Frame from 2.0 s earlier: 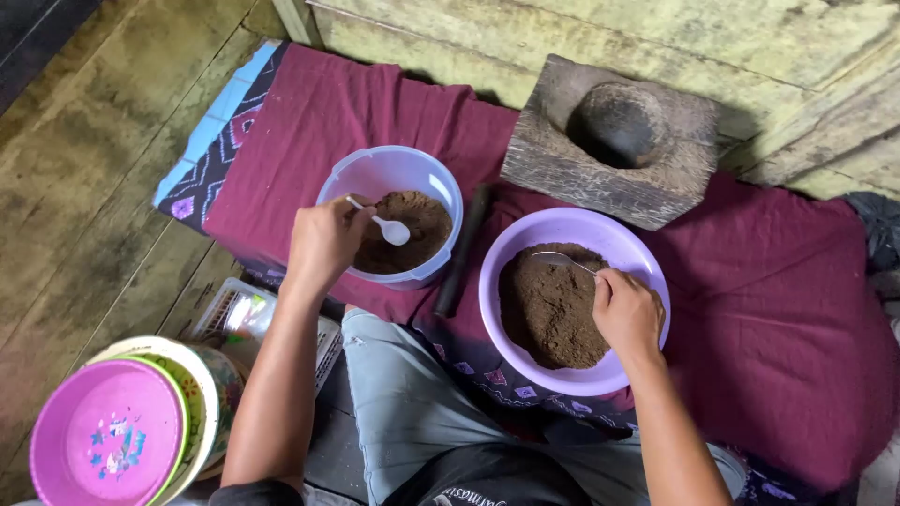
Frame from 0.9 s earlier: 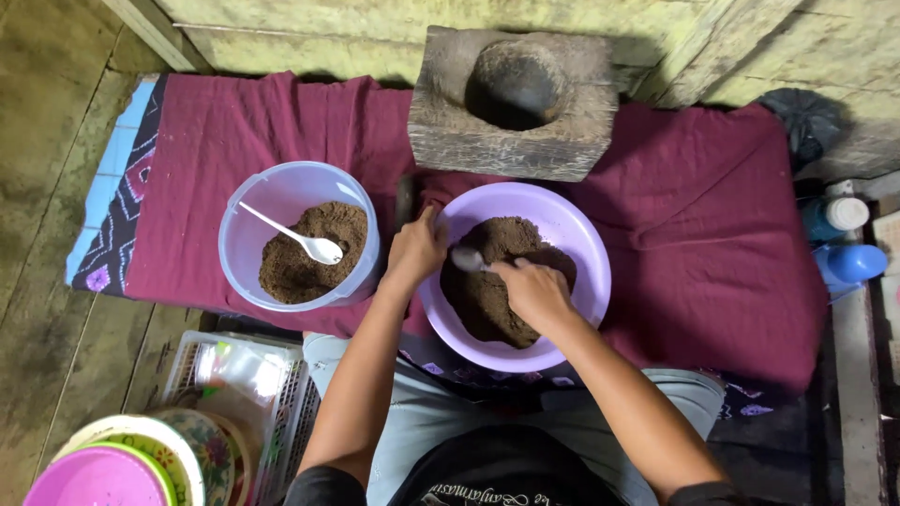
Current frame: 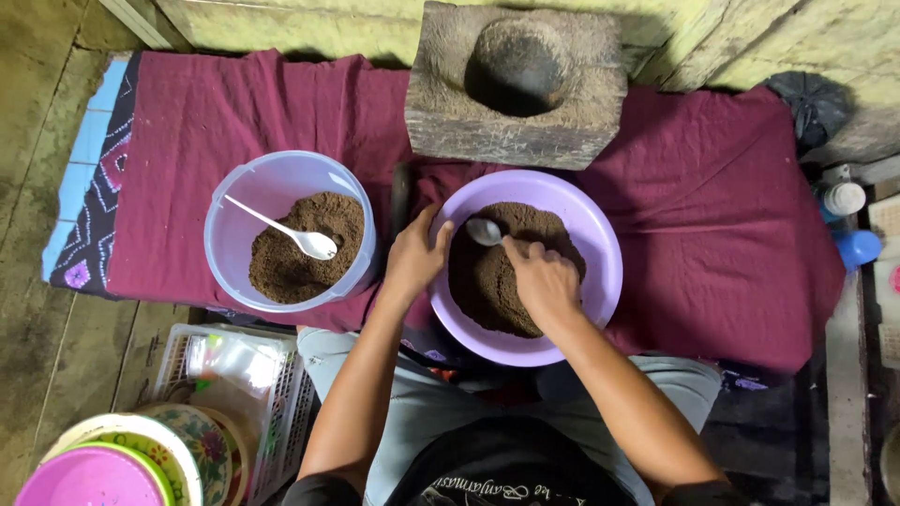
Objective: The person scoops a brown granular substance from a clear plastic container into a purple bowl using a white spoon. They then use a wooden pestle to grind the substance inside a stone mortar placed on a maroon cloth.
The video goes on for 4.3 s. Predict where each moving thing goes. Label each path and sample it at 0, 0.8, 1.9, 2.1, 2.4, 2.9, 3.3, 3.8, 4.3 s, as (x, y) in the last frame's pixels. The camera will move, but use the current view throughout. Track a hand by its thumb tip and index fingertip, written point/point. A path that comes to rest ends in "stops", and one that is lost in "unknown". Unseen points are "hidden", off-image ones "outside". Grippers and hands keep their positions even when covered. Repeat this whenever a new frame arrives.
metal spoon: (503, 242) (571, 256) (578, 249) (584, 281) (558, 233) (582, 281) (593, 271) (549, 263) (533, 252)
left hand: (449, 221)/(441, 204) (456, 282)/(453, 286) (455, 228)/(453, 224) (452, 274)/(441, 270) (477, 213)/(448, 190) (441, 242)/(432, 230) (465, 205)/(460, 200) stops
right hand: (528, 262)/(508, 244) (593, 287)/(573, 263) (584, 276)/(576, 256) (605, 311)/(588, 288) (574, 261)/(562, 236) (601, 314)/(583, 286) (605, 304)/(591, 285) (570, 288)/(554, 267) (552, 265)/(533, 252)

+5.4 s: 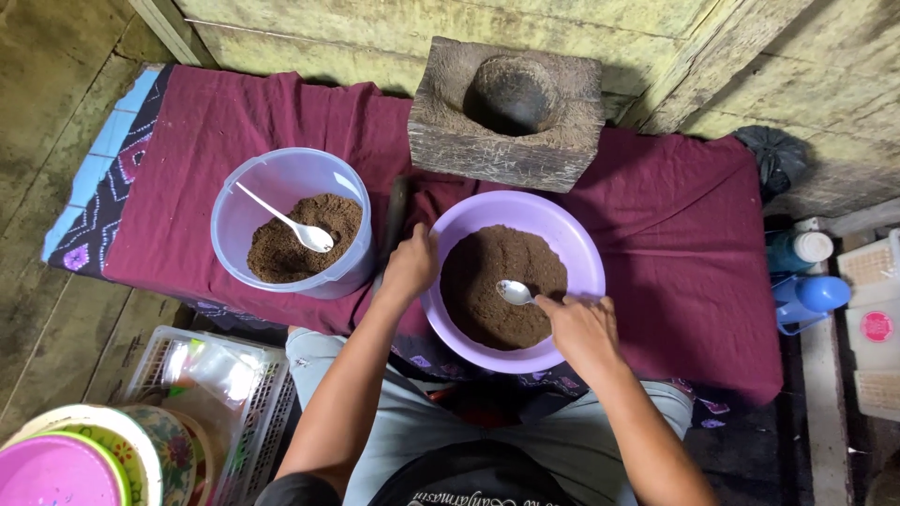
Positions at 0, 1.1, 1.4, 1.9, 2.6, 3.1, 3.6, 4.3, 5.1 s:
metal spoon: (536, 299) (535, 250) (539, 253) (520, 245) (513, 240) (506, 242) stops
purple bowl of brown powder: (512, 281) (507, 283) (508, 283) (505, 286) (506, 282) (504, 278) (500, 276) stops
left hand: (435, 238)/(427, 239) (441, 230)/(440, 223) (441, 231)/(439, 223) (444, 220)/(446, 211) (445, 218)/(443, 217) (437, 228)/(439, 212) (434, 226)/(424, 209) (433, 231)/(428, 218) (438, 228)/(420, 209)
right hand: (560, 314)/(539, 303) (555, 266)/(536, 258) (560, 274)/(538, 262) (548, 256)/(521, 242) (541, 256)/(514, 242) (533, 252)/(506, 239) stops

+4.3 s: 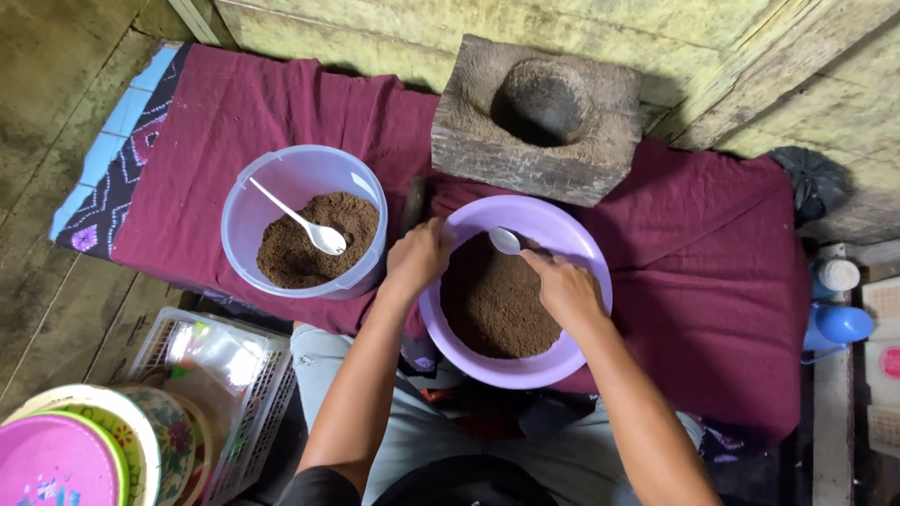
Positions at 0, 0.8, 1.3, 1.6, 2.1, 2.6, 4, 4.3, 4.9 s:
left hand: (449, 238)/(444, 223) (454, 236)/(436, 214) (444, 233)/(447, 210) (457, 223)/(466, 200) (432, 254)/(427, 234) (448, 225)/(456, 206) (454, 220)/(463, 202) (434, 247)/(422, 226) (452, 220)/(459, 202)

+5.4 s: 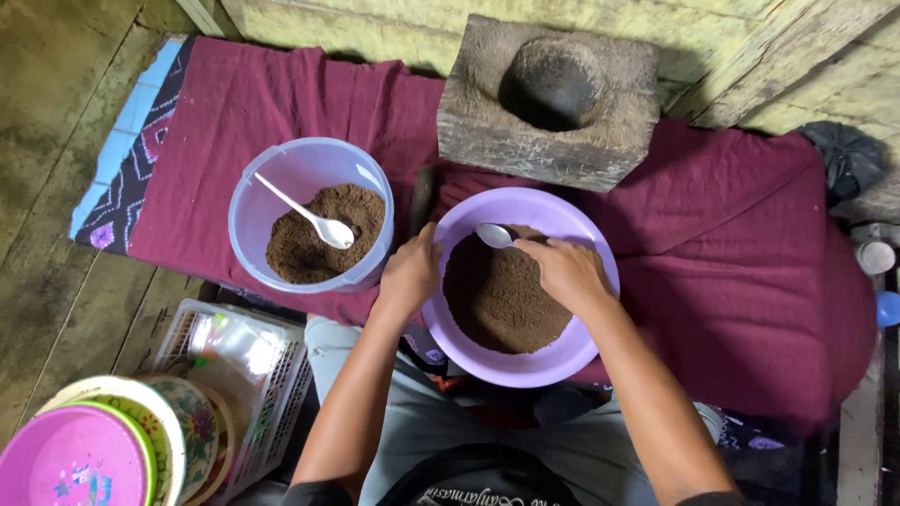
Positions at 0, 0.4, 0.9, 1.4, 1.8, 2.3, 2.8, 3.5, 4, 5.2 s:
metal spoon: (513, 243) (526, 239) (515, 242) (521, 254) (530, 267) (541, 265) (546, 262) (553, 259) (521, 271) (556, 259)
purple bowl of brown powder: (519, 287) (517, 287) (519, 287) (518, 286) (523, 285) (536, 285) (544, 283) (545, 287) (546, 283) (553, 285)
left hand: (438, 250)/(433, 231) (458, 213)/(466, 198) (466, 206)/(479, 187) (446, 227)/(452, 195) (446, 236)/(449, 215) (446, 244)/(443, 214) (452, 275)/(450, 263) (459, 235)/(465, 233) (453, 236)/(463, 233) (461, 256)/(448, 239)
right hand: (548, 250)/(522, 240) (561, 257)/(530, 239) (551, 251)/(519, 238) (551, 268)/(524, 253) (558, 293)/(532, 268) (566, 300)/(543, 268) (568, 293)/(547, 266) (571, 297)/(555, 266) (548, 293)/(524, 272) (577, 294)/(560, 259)

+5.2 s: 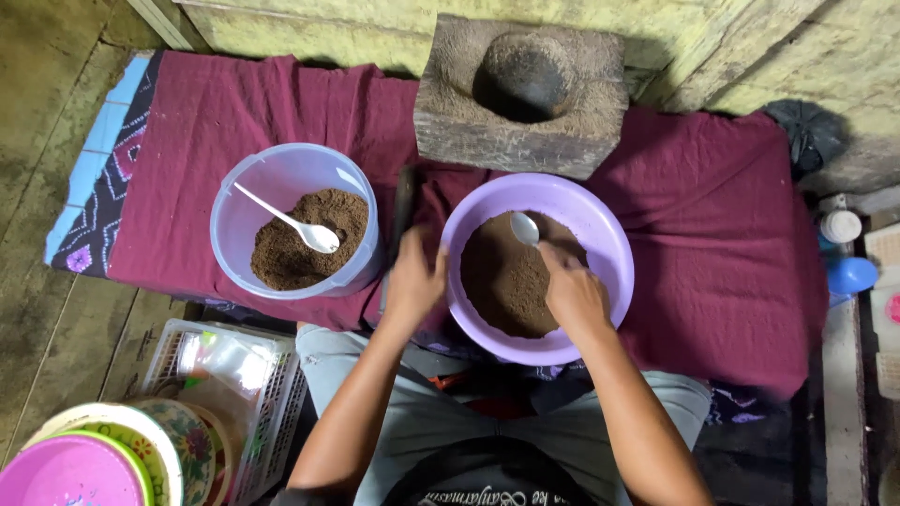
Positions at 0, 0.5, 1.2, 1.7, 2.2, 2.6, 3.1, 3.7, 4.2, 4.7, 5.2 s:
metal spoon: (539, 245) (542, 251) (541, 255) (554, 257) (549, 258) (557, 261) (560, 252) (552, 262) (560, 246) (544, 246) (556, 253)
left hand: (445, 248)/(431, 232) (483, 194)/(488, 178) (453, 257)/(446, 247) (469, 208)/(466, 206) (447, 259)/(448, 261) (484, 212)/(471, 200) (458, 221)/(457, 217) (455, 223)/(455, 181) (463, 207)/(463, 207) (450, 239)/(446, 231) (469, 212)/(469, 205)
right hand: (561, 277)/(542, 244) (561, 283)/(545, 254) (565, 285)/(544, 261) (576, 290)/(557, 259) (569, 289)/(553, 261) (572, 297)/(559, 268) (577, 286)/(561, 258) (570, 296)/(553, 268) (576, 286)/(564, 251) (566, 277)/(548, 250) (569, 290)/(559, 259)

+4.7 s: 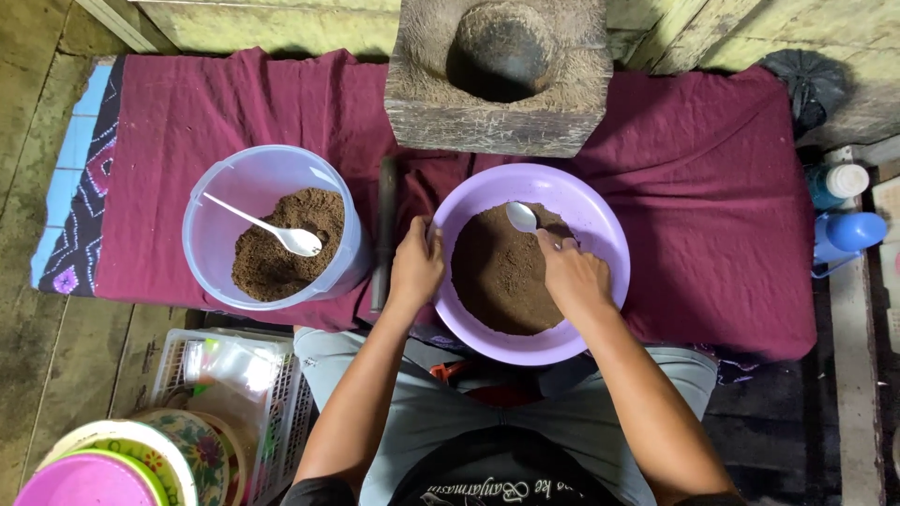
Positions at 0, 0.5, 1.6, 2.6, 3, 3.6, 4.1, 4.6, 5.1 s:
metal spoon: (537, 232) (550, 239) (526, 261) (522, 259) (507, 244) (540, 261) (536, 238) (518, 222) (544, 247)
left hand: (438, 233)/(434, 224) (457, 202)/(458, 194) (457, 194)/(453, 189) stops
right hand: (561, 263)/(542, 236) (566, 277)/(554, 245) (555, 259)/(545, 263) (524, 249)/(528, 250) (514, 231)/(519, 234) (540, 249)/(555, 242) (529, 225)/(546, 225) (533, 207)/(538, 210) (542, 231)/(555, 233)

